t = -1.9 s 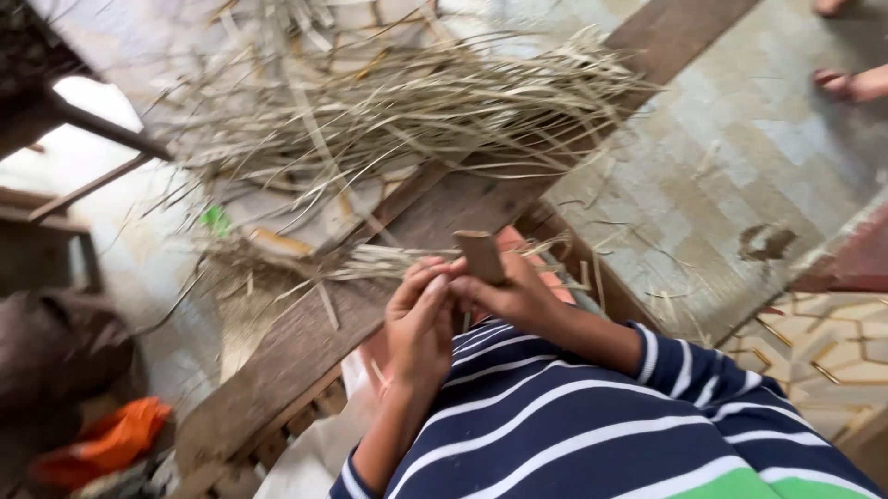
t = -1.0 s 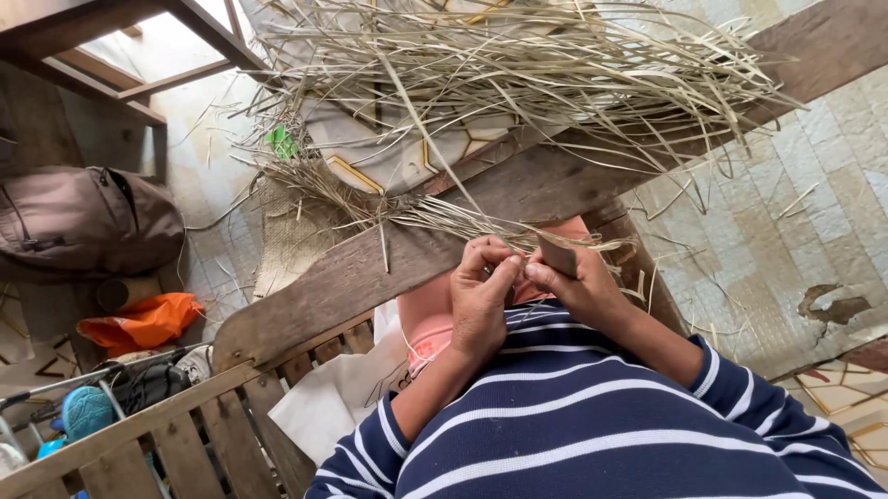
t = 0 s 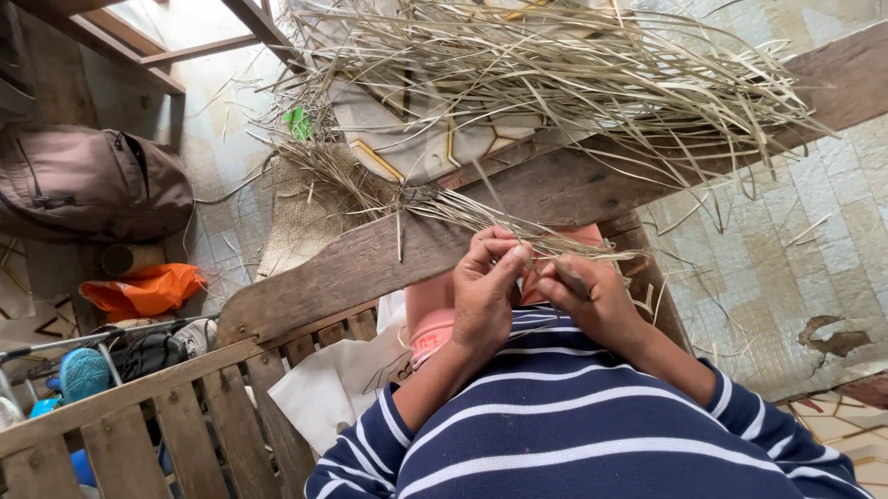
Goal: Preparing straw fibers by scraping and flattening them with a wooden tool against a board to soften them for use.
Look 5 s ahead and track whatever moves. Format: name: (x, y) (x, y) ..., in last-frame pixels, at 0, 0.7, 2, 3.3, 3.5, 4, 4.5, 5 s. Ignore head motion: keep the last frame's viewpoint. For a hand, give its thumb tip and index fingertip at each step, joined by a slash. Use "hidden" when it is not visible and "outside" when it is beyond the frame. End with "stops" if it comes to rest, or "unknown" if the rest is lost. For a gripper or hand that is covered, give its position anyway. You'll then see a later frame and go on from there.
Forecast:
flat wooden scraping tool: (572, 280) (588, 271) (556, 339) (581, 256) (579, 265) (561, 301) (546, 344) (616, 189)
single straw strand: (494, 198) (510, 212) (481, 221) (533, 244) (531, 244) (519, 238) (456, 235) (596, 144)
left hand: (524, 246)/(521, 246) (542, 265)/(538, 260) (474, 184)/(465, 178) (537, 251)/(532, 249) (535, 255)/(531, 254) (523, 246)/(517, 246) (432, 184)/(424, 187) (489, 189)/(494, 179)
right hand: (539, 282)/(541, 284) (551, 279)/(555, 292) (534, 339)/(542, 328) (540, 272)/(539, 278) (540, 270)/(540, 279) (529, 293)/(535, 303) (522, 349)/(532, 334) (572, 191)/(571, 205)

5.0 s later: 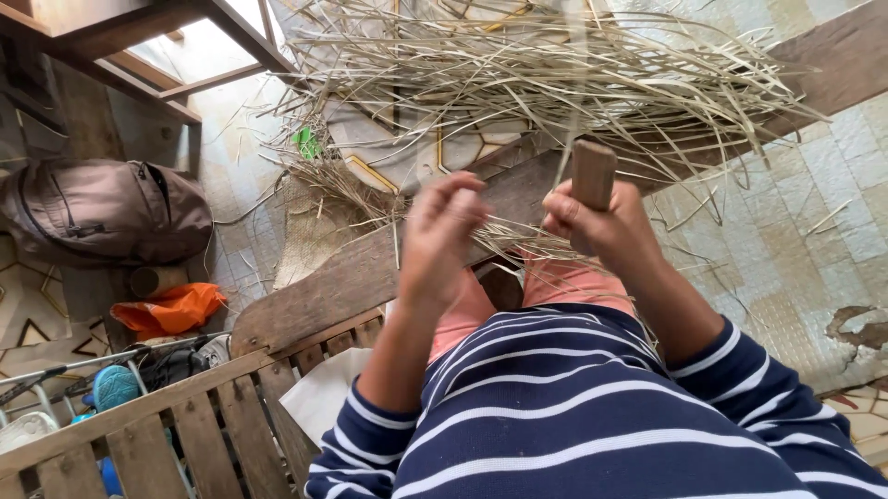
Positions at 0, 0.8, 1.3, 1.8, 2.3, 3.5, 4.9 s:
flat wooden scraping tool: (591, 187) (617, 194) (554, 196) (751, 87) (520, 262) (527, 252) (681, 154)
single straw strand: (569, 146) (557, 168) (599, 130) (658, 221) (503, 277) (541, 176) (583, 200)
left hand: (469, 195)/(474, 185) (523, 237)/(520, 232) (532, 261)/(531, 262) (463, 337)/(460, 377) (511, 299)/(510, 298) (498, 281)/(492, 311) (523, 258)/(534, 263)
right hand: (550, 192)/(550, 206) (590, 187)/(575, 202) (533, 201)/(550, 202) (748, 77)/(714, 95) (494, 260)/(522, 274) (499, 257)/(500, 263) (638, 148)/(634, 143)

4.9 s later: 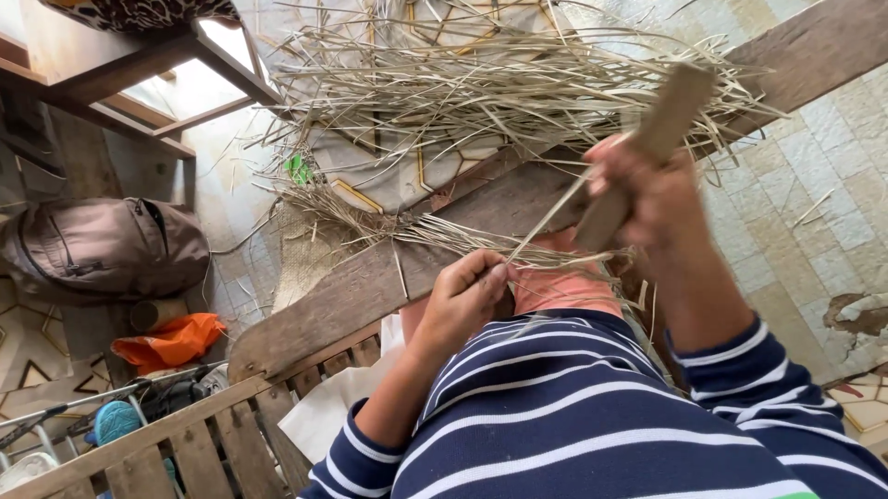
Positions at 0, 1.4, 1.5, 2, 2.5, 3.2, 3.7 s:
flat wooden scraping tool: (642, 159) (545, 186) (559, 177) (522, 204) (493, 226) (566, 139) (502, 244)
single straw strand: (555, 208) (623, 187) (534, 230) (618, 208) (584, 204) (537, 218) (490, 281)
left hand: (502, 267)/(514, 271) (485, 300)/(483, 316) (473, 307)/(474, 315) (499, 284)/(493, 275) (484, 294)/(487, 300) (460, 310)/(464, 322) (460, 311)/(453, 337)
right hand: (601, 156)/(598, 152) (529, 197)/(541, 212) (542, 187)/(549, 209) (509, 217)/(532, 237) (485, 233)/(508, 244) (554, 155)/(574, 169) (506, 260)/(519, 258)

